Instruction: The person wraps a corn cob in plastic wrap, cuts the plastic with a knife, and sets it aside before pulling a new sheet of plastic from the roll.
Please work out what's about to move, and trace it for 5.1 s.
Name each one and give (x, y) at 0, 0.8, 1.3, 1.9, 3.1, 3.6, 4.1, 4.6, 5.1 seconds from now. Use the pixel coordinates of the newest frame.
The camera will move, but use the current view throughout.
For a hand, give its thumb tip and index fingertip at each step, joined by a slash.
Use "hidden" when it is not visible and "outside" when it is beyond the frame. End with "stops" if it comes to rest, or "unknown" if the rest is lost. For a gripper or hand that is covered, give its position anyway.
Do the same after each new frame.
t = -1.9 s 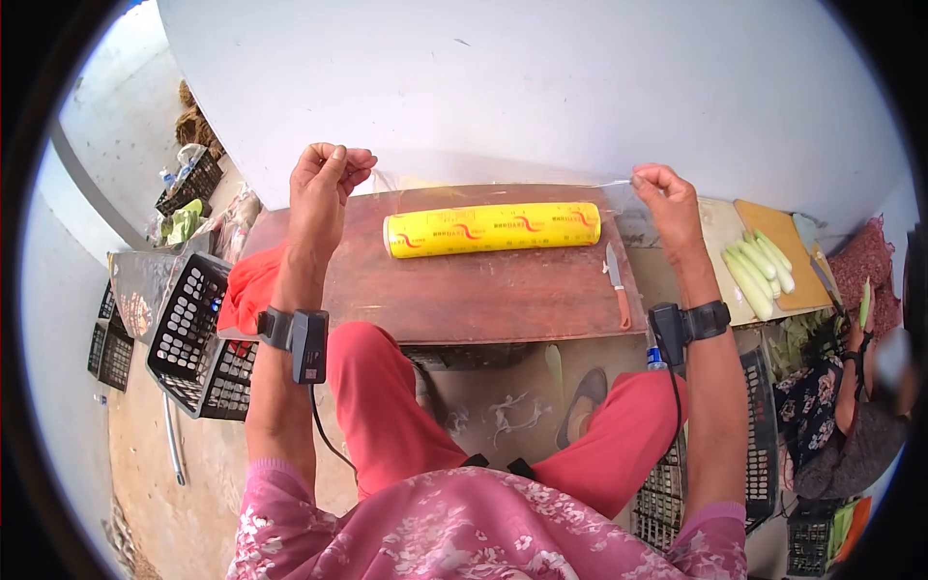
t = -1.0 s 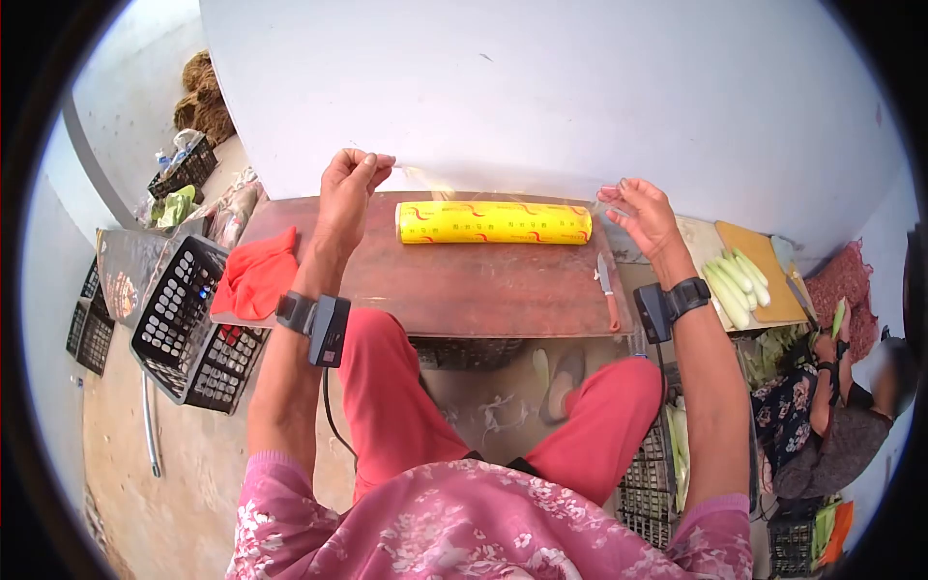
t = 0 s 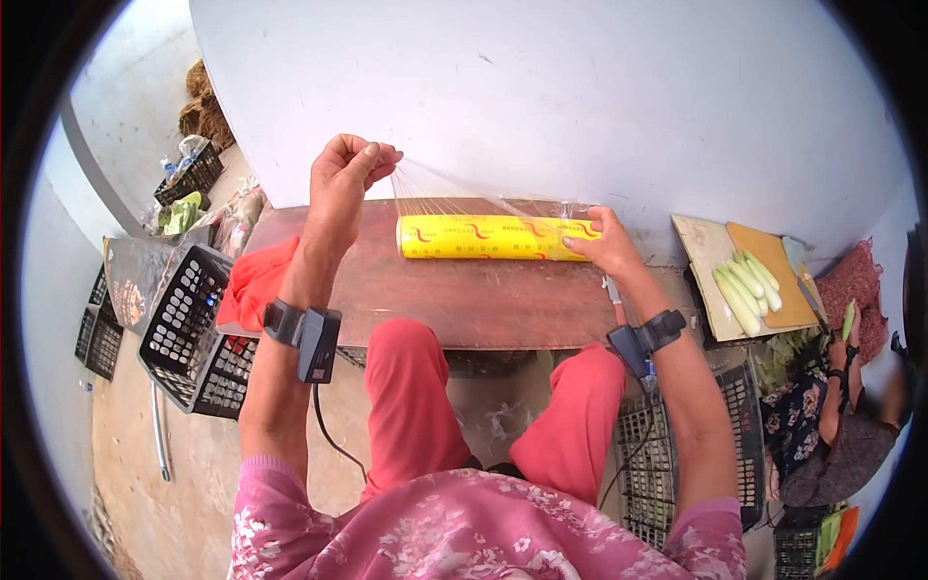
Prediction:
yellow roll of plastic wrap: (497, 238) (504, 232) (499, 256) (504, 254) (488, 298) (486, 287) (498, 255) (508, 275) (508, 235)
clear plastic wrap sheet: (467, 196) (499, 177) (498, 192) (501, 179) (478, 379) (481, 284) (509, 292) (538, 251) (510, 166)
left hand: (373, 144)/(374, 150) (352, 144)/(352, 147) (343, 139)/(345, 145) (330, 135)/(331, 140) (354, 402)/(349, 401) (335, 226)/(333, 233) (503, 345)/(505, 289) (415, 254)/(412, 231) (393, 149)/(383, 152)
right hand: (569, 233)/(589, 215) (619, 155)/(624, 162) (639, 173)/(638, 183) (651, 140)/(650, 148) (604, 437)/(611, 433) (652, 255)/(650, 260) (564, 333)/(570, 334) (670, 227)/(673, 236) (629, 114)/(626, 125)

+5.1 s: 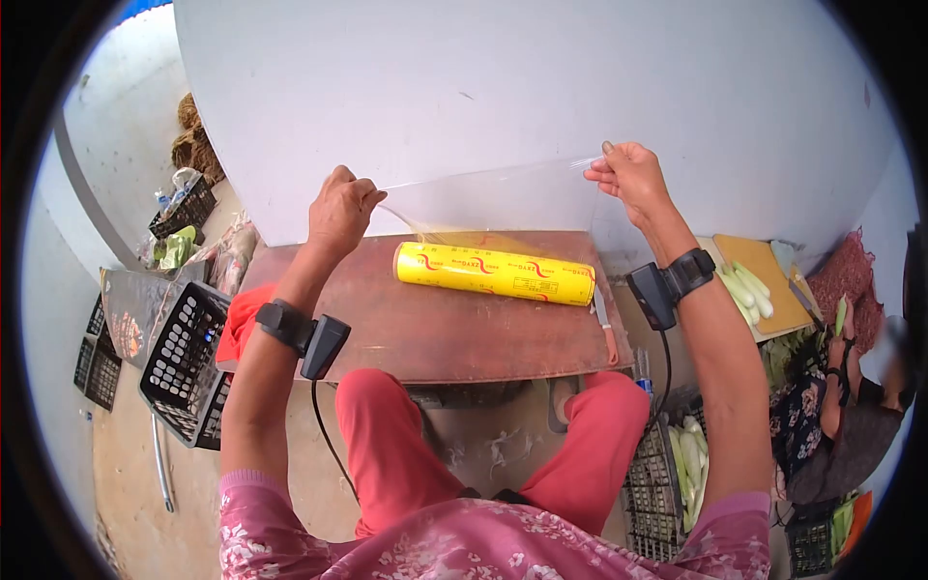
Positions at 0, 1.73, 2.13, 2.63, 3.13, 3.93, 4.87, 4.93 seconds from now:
yellow roll of plastic wrap: (494, 273) (493, 286) (471, 278) (478, 264) (481, 276) (482, 278) (463, 253) (464, 253)
clear plastic wrap sheet: (493, 206) (560, 248) (533, 238) (540, 220) (532, 228) (498, 211) (503, 152) (504, 152)
left hand: (380, 194)/(371, 196) (439, 45)/(432, 50) (488, 272)/(463, 249) (533, 246)/(521, 243) (505, 257)/(505, 258) (424, 183)/(422, 189) (397, 58)/(399, 65) (395, 59)/(399, 65)
right hand: (606, 144)/(603, 156) (639, 199)/(637, 209) (626, 170)/(623, 178) (610, 158)/(610, 166) (627, 152)/(625, 160) (597, 131)/(596, 143) (663, 78)/(656, 85) (662, 78)/(656, 85)

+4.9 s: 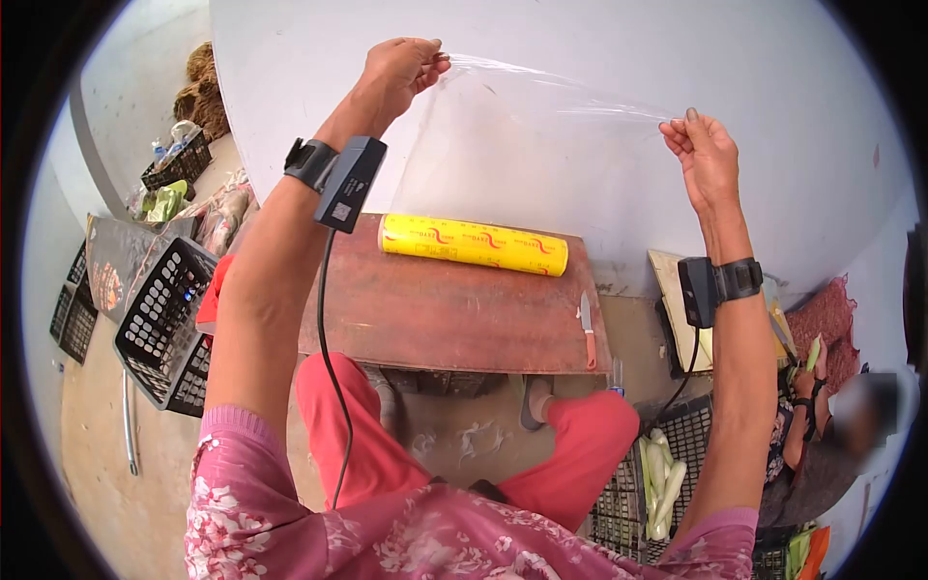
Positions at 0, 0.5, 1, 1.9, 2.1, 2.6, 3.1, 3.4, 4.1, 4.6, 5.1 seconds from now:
yellow roll of plastic wrap: (474, 244) (476, 232) (473, 244) (470, 278) (475, 231) (475, 219) (474, 220) (474, 219) (476, 222) (476, 222) (475, 241)
clear plastic wrap sheet: (529, 152) (487, 310) (469, 332) (464, 343) (448, 320) (457, 318) (458, 317) (459, 317) (461, 314) (461, 315) (467, 338)
left hand: (437, 41)/(439, 48) (405, 346)/(398, 344) (404, 399)/(401, 395) (395, 413)/(393, 407) (393, 417)/(394, 414) (391, 418)/(392, 417) (393, 412)/(392, 408) (394, 415)/(395, 412) (405, 423)/(399, 418) stops
right hand: (691, 111)/(682, 116) (574, 379)/(577, 385) (521, 413)/(523, 411) (485, 288)/(499, 255) (503, 258)/(515, 231) (490, 239)/(502, 211) (509, 234)/(514, 212) (501, 233)/(503, 209) (509, 388)/(512, 386) (501, 379)/(501, 377) (530, 397)/(530, 400)

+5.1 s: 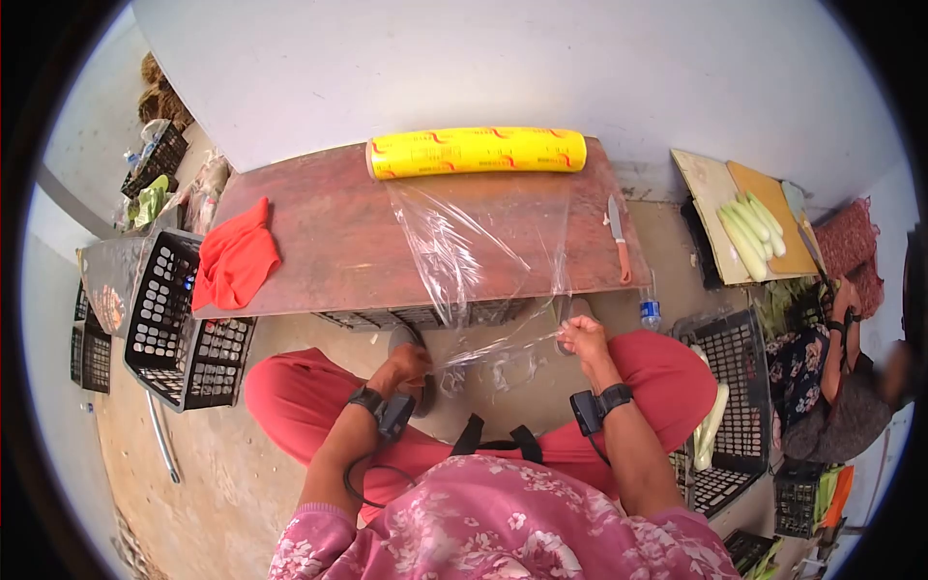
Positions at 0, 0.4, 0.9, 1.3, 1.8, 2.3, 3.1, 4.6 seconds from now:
yellow roll of plastic wrap: (476, 151) (479, 182) (486, 218) (482, 177) (485, 150) stops
clear plastic wrap sheet: (483, 261) (492, 260) (496, 280) (496, 253) (499, 243) (497, 244) (508, 243) (500, 253)
left hand: (428, 361)/(429, 360) (415, 329)/(416, 328) (374, 216)/(348, 211) (388, 166)/(368, 159) (391, 165)/(366, 150) (451, 243)/(441, 256) (460, 257)/(450, 264) (434, 288)/(434, 298)
right hand: (562, 321)/(563, 324) (555, 296)/(555, 300) (595, 262)/(604, 257) (582, 170)/(581, 172) (577, 181)/(589, 171) (556, 247)/(564, 246) (570, 241)/(570, 253) (575, 308)/(575, 312)

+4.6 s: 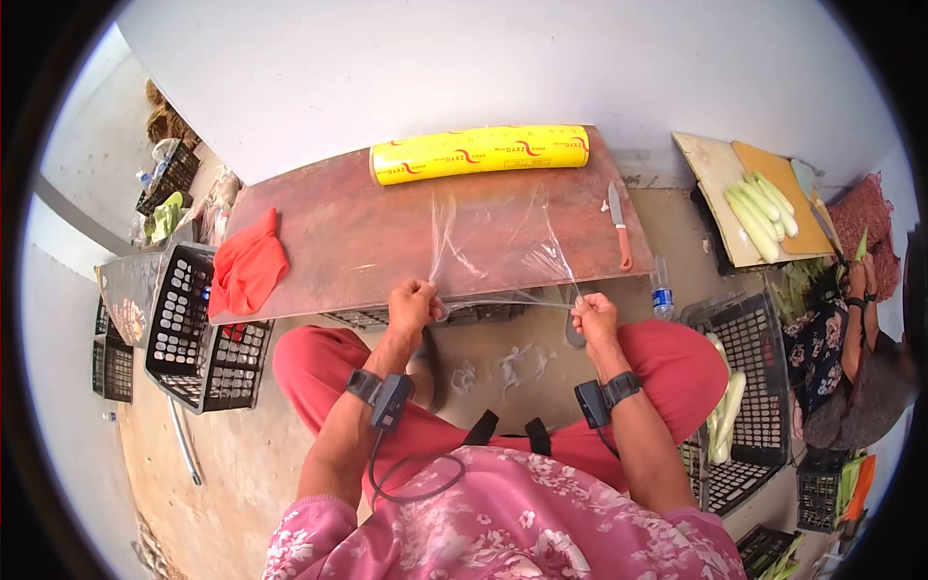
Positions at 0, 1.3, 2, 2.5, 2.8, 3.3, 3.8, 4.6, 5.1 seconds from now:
left hand: (432, 283)/(433, 292) (428, 257)/(433, 266) (443, 265)/(440, 274) (429, 262)/(424, 273) (429, 245)/(425, 248) (447, 219)/(448, 230) (398, 234)/(399, 240) (424, 227)/(435, 241) (438, 254)/(439, 262)
right hand: (578, 297)/(578, 301) (581, 245)/(576, 250) (574, 253)/(568, 260) (568, 274)/(568, 281) (563, 283)/(564, 290) (558, 290)/(559, 294) (576, 285)/(575, 291) (555, 309)/(557, 312) (557, 310)/(558, 317)

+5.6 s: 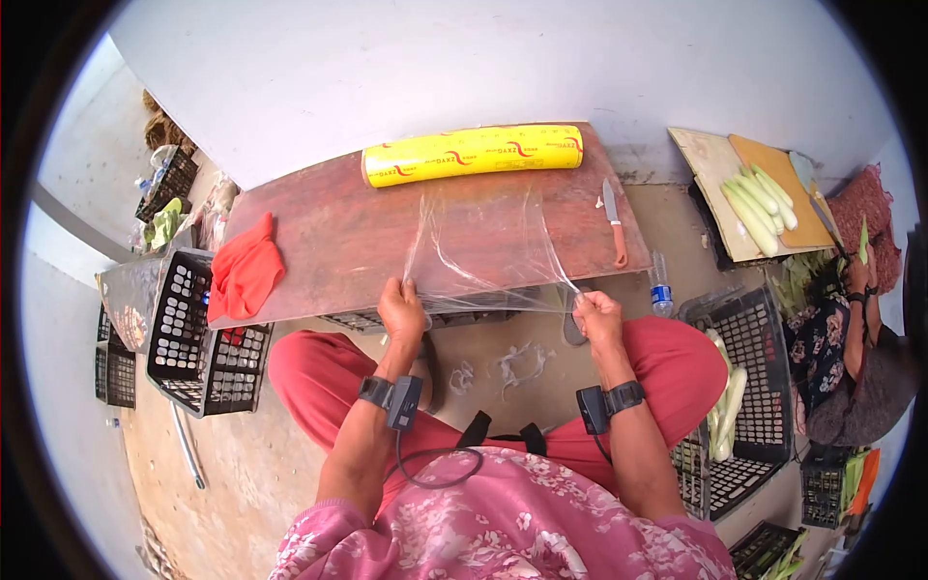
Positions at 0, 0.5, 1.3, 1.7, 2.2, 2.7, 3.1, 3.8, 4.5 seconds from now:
left hand: (409, 277)/(407, 286) (407, 295)/(402, 302) (417, 296)/(411, 304) (415, 296)/(409, 304) (406, 296)/(402, 303) (413, 300)/(406, 304) (427, 305)/(422, 309) (419, 302)/(416, 309) (394, 290)/(394, 300)
right hand: (578, 295)/(576, 299) (554, 310)/(552, 315) (550, 241)/(554, 251) (539, 209)/(548, 208) (571, 215)/(574, 212) (587, 214)/(590, 211) (575, 232)/(575, 230) (525, 293)/(529, 298) (576, 299)/(572, 300)

